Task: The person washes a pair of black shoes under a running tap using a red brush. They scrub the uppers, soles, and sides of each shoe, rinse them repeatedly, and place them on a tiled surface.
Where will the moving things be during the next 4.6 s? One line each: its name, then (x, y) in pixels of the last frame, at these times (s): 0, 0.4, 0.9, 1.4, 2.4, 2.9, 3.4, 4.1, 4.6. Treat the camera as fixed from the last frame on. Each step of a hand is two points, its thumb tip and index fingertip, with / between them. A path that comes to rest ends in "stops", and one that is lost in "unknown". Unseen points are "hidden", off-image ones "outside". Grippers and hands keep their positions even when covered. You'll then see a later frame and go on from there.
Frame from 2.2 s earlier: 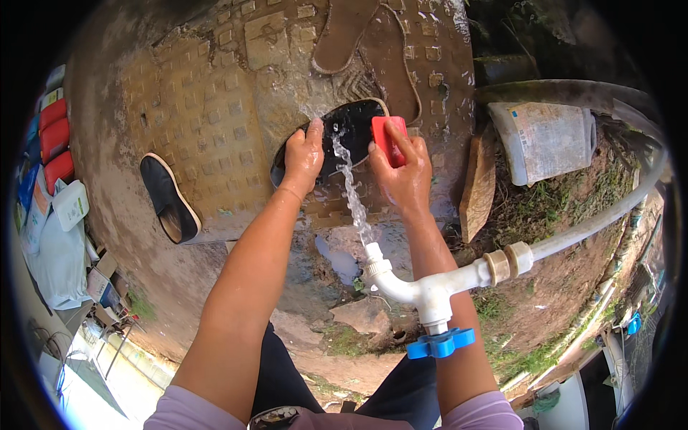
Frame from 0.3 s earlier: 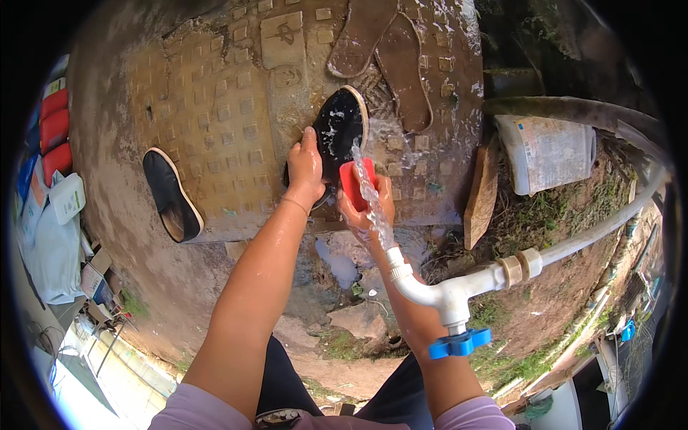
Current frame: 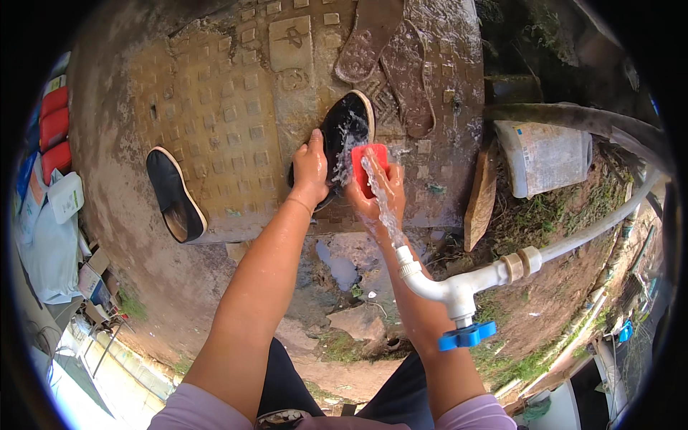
black slip-on shoe: (337, 145) (338, 143) (339, 147) (348, 121) (362, 122) (351, 122) (361, 123) (362, 123) (350, 117)
red scrub brush: (370, 169) (358, 180) (342, 238) (384, 131) (382, 172) (384, 105) (390, 171) (395, 240) (397, 275)
left hand: (314, 128)/(328, 139) (315, 126)/(329, 133) (336, 146)/(332, 153) (359, 138)/(350, 154) (341, 122)/(361, 136) (346, 125)/(369, 142) (353, 127)/(361, 158) (372, 139)/(372, 134) (358, 145)/(351, 147)
right hand: (352, 151)/(366, 119) (341, 170)/(360, 141) (327, 245)/(345, 221) (365, 154)/(390, 128) (364, 172)/(379, 148) (366, 132)/(381, 110) (374, 174)/(388, 148) (393, 273)/(402, 255) (389, 283)/(397, 260)

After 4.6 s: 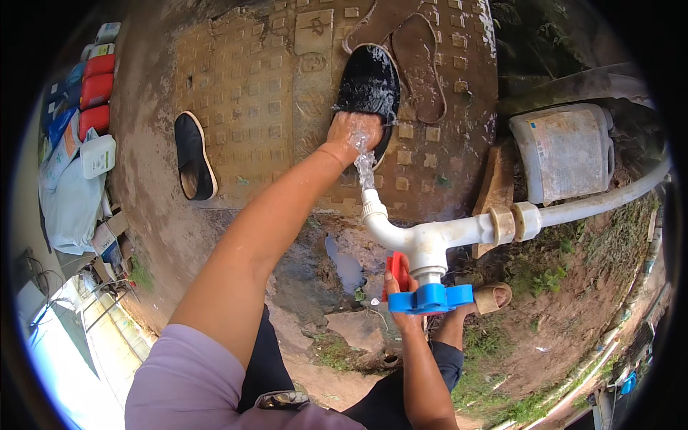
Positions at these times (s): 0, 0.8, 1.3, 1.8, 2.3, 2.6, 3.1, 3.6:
black slip-on shoe: (365, 104) (348, 102) (359, 99) (368, 97) (371, 106) (373, 110) (367, 89) (329, 118)
left hand: (370, 132)/(365, 134) (354, 137)/(355, 131) (347, 89)/(362, 91) (349, 71)/(372, 70) (343, 87)/(371, 93) (346, 91)/(372, 99) (325, 91)/(358, 82) (292, 119)/(323, 101)
right hand: (387, 282)/(400, 259) (386, 273)/(399, 255) (392, 268)/(403, 249) (402, 263)/(404, 250) (401, 262)/(406, 248) (402, 261)/(406, 248) (396, 263)/(405, 246) (395, 261)/(403, 244)

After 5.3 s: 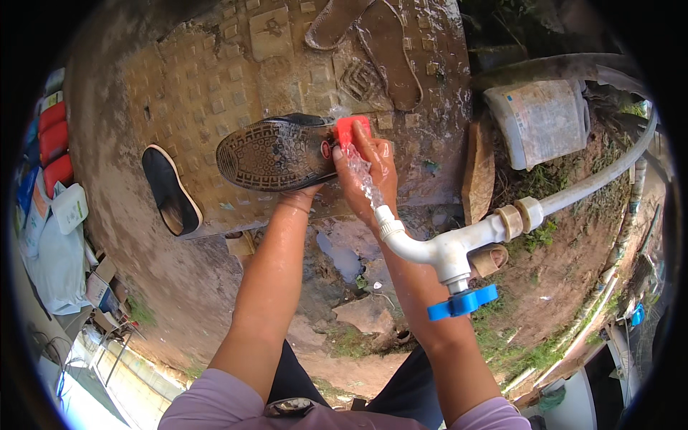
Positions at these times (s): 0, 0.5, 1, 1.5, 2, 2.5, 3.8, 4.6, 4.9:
black slip-on shoe: (292, 153) (333, 142) (329, 138) (368, 90) (337, 126) (331, 128) (338, 125) (340, 135) (340, 128)
red scrub brush: (353, 139) (375, 142) (370, 169) (405, 160) (354, 168) (343, 94) (345, 135) (352, 179) (354, 168)
left hand: (323, 153)/(318, 130) (345, 135)/(361, 131) (334, 137)/(350, 134) (362, 101)/(358, 92) (320, 118)/(340, 121) (307, 120)/(343, 116) (299, 122)/(346, 118) (308, 119)/(348, 119) (306, 117)/(337, 116)
right hand: (352, 150)/(369, 123) (356, 140)/(377, 116) (362, 172)/(378, 146) (399, 155)/(417, 137) (346, 164)/(362, 139) (330, 113)/(338, 87) (330, 134)/(334, 104) (341, 171)/(348, 141) (341, 180)/(351, 154)

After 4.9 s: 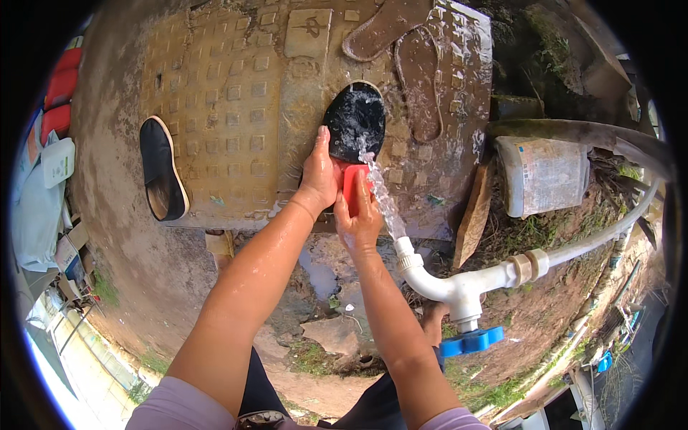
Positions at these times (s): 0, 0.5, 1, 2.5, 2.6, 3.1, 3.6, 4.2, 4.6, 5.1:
black slip-on shoe: (351, 145) (339, 158) (341, 154) (370, 141) (369, 142) (369, 138) (360, 158) (336, 151) (330, 151) (301, 174)
red scrub brush: (357, 188) (369, 124) (394, 120) (394, 113) (392, 113) (388, 174) (403, 240) (395, 162) (397, 118) (355, 167)
left hand: (321, 126)/(351, 132) (370, 174)/(378, 155) (365, 159)/(371, 145) (369, 164)/(362, 153) (368, 159)/(357, 153) (360, 156)/(357, 155) (369, 165)/(357, 156) (366, 134)/(362, 151) (371, 123)/(376, 134) (335, 141)/(338, 160)
right hand: (342, 198)/(357, 174) (364, 145)/(375, 114) (363, 150)/(369, 118) (382, 137)/(389, 113) (381, 139)/(390, 115) (370, 168)/(382, 142) (389, 247)/(406, 226) (387, 173)/(403, 152) (376, 134)/(397, 116) (341, 163)/(356, 139)

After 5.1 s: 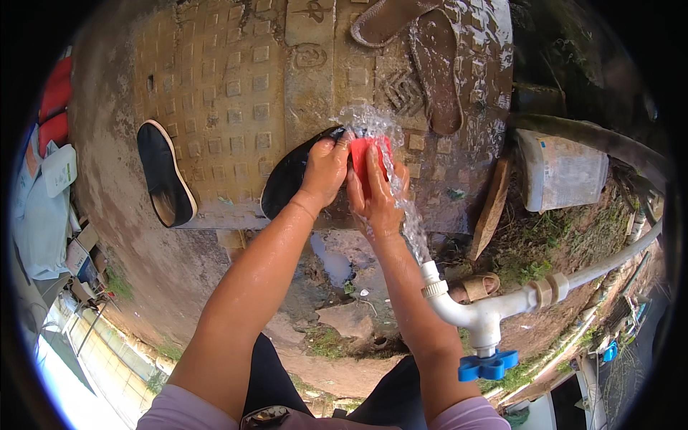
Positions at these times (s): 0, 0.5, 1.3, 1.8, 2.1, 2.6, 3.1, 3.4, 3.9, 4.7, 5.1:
black slip-on shoe: (313, 170) (312, 168) (343, 137) (343, 133) (345, 131) (338, 125) (320, 114) (328, 114) (379, 120) (379, 136) (382, 118)
red scrub brush: (371, 163) (388, 112) (408, 262) (421, 274) (420, 271) (418, 267) (417, 262) (421, 268) hidden hidden hidden
left hand: (347, 133)/(352, 153) (346, 134)/(355, 152) (391, 110)/(383, 114) (389, 146)/(366, 136) (329, 164)/(328, 164) (347, 163)/(347, 161) (335, 137)/(337, 123) (349, 109)/(342, 109) (388, 124)/(385, 119) (367, 122)/(362, 127) (367, 135)/(362, 121)
right hand: (355, 159)/(371, 133) (364, 134)/(385, 111) (393, 272)/(404, 260) (402, 268)/(418, 251) (400, 268)/(414, 248) (407, 269)/(418, 250) (414, 265)/(421, 247) (412, 268)/(420, 248) (415, 265)/(420, 244) (419, 261)/(421, 245) (424, 261)/(427, 243)

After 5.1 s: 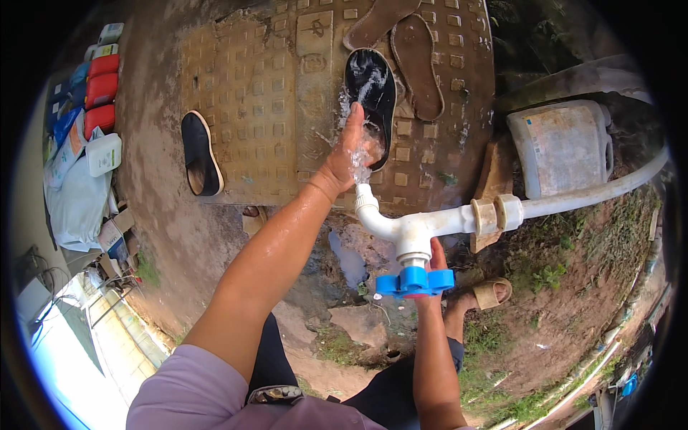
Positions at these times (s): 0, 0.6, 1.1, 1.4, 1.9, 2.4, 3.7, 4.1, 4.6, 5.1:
black slip-on shoe: (371, 109) (362, 118) (369, 122) (370, 121) (327, 105) (338, 121) (314, 111) (321, 102) (324, 103) (327, 101)
red scrub brush: hidden hidden hidden hidden (426, 243) (428, 250) (369, 187) (357, 104) (392, 162) (359, 93)
left hand: (349, 116)/(360, 115) (333, 109)/(346, 113) (341, 117)/(356, 123) (345, 96)/(366, 97) (307, 98)/(328, 84) (301, 113)/(335, 100) (332, 101)/(337, 111) (334, 95)/(342, 100) (345, 97)/(348, 102) (350, 104)/(348, 100)
right hand: (420, 247)/(427, 234) (423, 245)/(430, 235) (426, 241)/(423, 243) (429, 242)/(432, 231) (421, 245)/(429, 229) (417, 246)/(424, 230) (366, 193)/(382, 178) (350, 133)/(362, 105) (369, 158)/(385, 146) (351, 113)/(366, 94)

